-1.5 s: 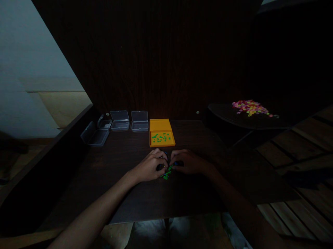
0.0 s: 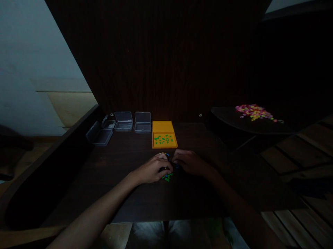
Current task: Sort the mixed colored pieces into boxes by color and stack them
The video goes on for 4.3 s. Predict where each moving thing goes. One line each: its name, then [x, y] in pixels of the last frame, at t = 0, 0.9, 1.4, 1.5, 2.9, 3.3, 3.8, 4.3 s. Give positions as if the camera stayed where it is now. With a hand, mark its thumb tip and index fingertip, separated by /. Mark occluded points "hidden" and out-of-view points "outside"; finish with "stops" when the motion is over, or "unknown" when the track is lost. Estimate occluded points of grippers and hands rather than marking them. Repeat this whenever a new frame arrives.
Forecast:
left hand: [172, 172]/[172, 174] [172, 170]/[171, 172] [172, 172]/[173, 174] [172, 172]/[172, 174] [156, 141]/[156, 141] [157, 138]/[158, 138] [156, 135]/[157, 135] [155, 135]/[156, 136]
right hand: [177, 161]/[173, 165] [172, 143]/[171, 145] [171, 142]/[170, 144] [172, 142]/[170, 143] [172, 168]/[167, 169] [170, 164]/[167, 165] [171, 136]/[169, 136] [166, 135]/[164, 139]

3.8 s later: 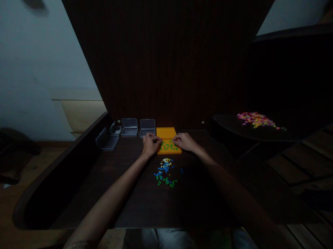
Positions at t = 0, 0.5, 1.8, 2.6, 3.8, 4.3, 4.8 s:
left hand: [161, 141]/[161, 141] [159, 141]/[161, 142] [156, 173]/[158, 173] [156, 181]/[164, 179] [158, 180]/[159, 179] stops
right hand: [175, 142]/[173, 142] [170, 141]/[168, 145] [172, 178]/[168, 177] [170, 182]/[169, 181] [165, 177]/[164, 176] [167, 176]/[167, 177] [168, 175]/[168, 175]

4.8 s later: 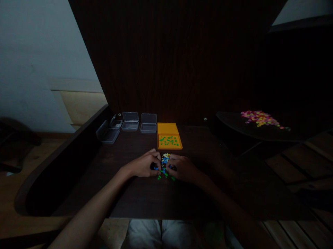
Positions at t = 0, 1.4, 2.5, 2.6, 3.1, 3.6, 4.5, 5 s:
small bunch of green pieces: hidden [160, 156] [161, 153] [161, 152] [161, 152] [164, 147] stops
left hand: [159, 174]/[161, 173] [160, 157]/[159, 155] [162, 155]/[160, 150] [162, 156]/[160, 149] [163, 156]/[160, 150] [164, 156]/[159, 149] [163, 151]/[162, 149] [162, 152]/[164, 152]
right hand: [168, 170]/[168, 170] [180, 139]/[178, 140] [163, 151]/[159, 149] [163, 152]/[159, 150] [162, 154]/[160, 153] [164, 148]/[163, 148] stops

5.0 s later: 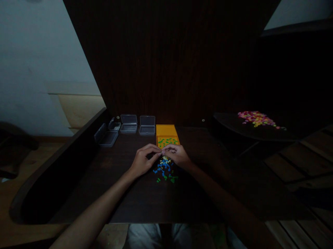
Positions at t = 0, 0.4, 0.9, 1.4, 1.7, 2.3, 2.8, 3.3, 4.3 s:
small bunch of green pieces: [162, 151] [174, 145] hidden hidden hidden hidden hidden hidden hidden
left hand: [161, 154]/[163, 154] [160, 153]/[161, 153] [159, 152]/[160, 152] [158, 153]/[160, 152] [158, 151]/[159, 150] [156, 148]/[156, 148] [158, 149]/[160, 149] [161, 149]/[161, 149] [162, 151]/[164, 151]
right hand: [162, 153]/[161, 152] [174, 144]/[172, 144] [174, 140]/[172, 141] [180, 138]/[176, 139] [176, 142]/[174, 142] [178, 141]/[174, 142] [172, 144]/[167, 144] [160, 149]/[160, 149] [167, 147]/[167, 149]

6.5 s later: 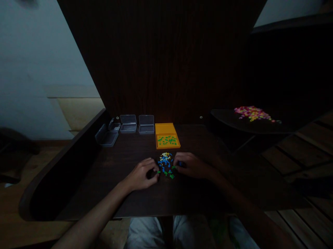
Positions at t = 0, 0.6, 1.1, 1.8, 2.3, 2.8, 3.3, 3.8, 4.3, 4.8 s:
small green plastic piece: [158, 173] [159, 172] [158, 172] [153, 157] [159, 143] hidden hidden hidden hidden hidden
left hand: [157, 174]/[158, 175] [157, 174]/[159, 175] [156, 172]/[159, 173] [152, 158]/[153, 159] [157, 144]/[159, 143] [160, 144]/[163, 143] [162, 145]/[164, 143] [159, 143]/[163, 141] [164, 173]/[168, 170] [165, 176]/[168, 175]
right hand: [177, 167]/[175, 168] [171, 144]/[168, 144] [171, 143]/[168, 145] [153, 159]/[154, 158] [170, 141]/[168, 141] [176, 140]/[174, 142] [175, 141]/[172, 142] [177, 147]/[174, 147] [173, 178]/[172, 175] [175, 176]/[171, 175]

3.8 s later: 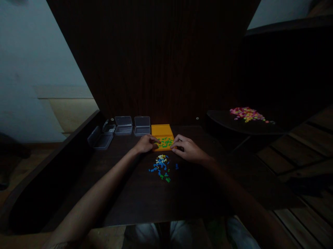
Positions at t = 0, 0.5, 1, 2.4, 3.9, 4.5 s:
left hand: [156, 145]/[159, 143] [159, 177]/[164, 174] [160, 180]/[164, 178] [160, 159]/[160, 160] [156, 151]/[157, 151] [153, 147]/[155, 147]
right hand: [173, 149]/[170, 150] [169, 181]/[168, 179] [171, 180]/[167, 179] [169, 180]/[167, 181] [170, 155]/[168, 156] [172, 136]/[170, 136]

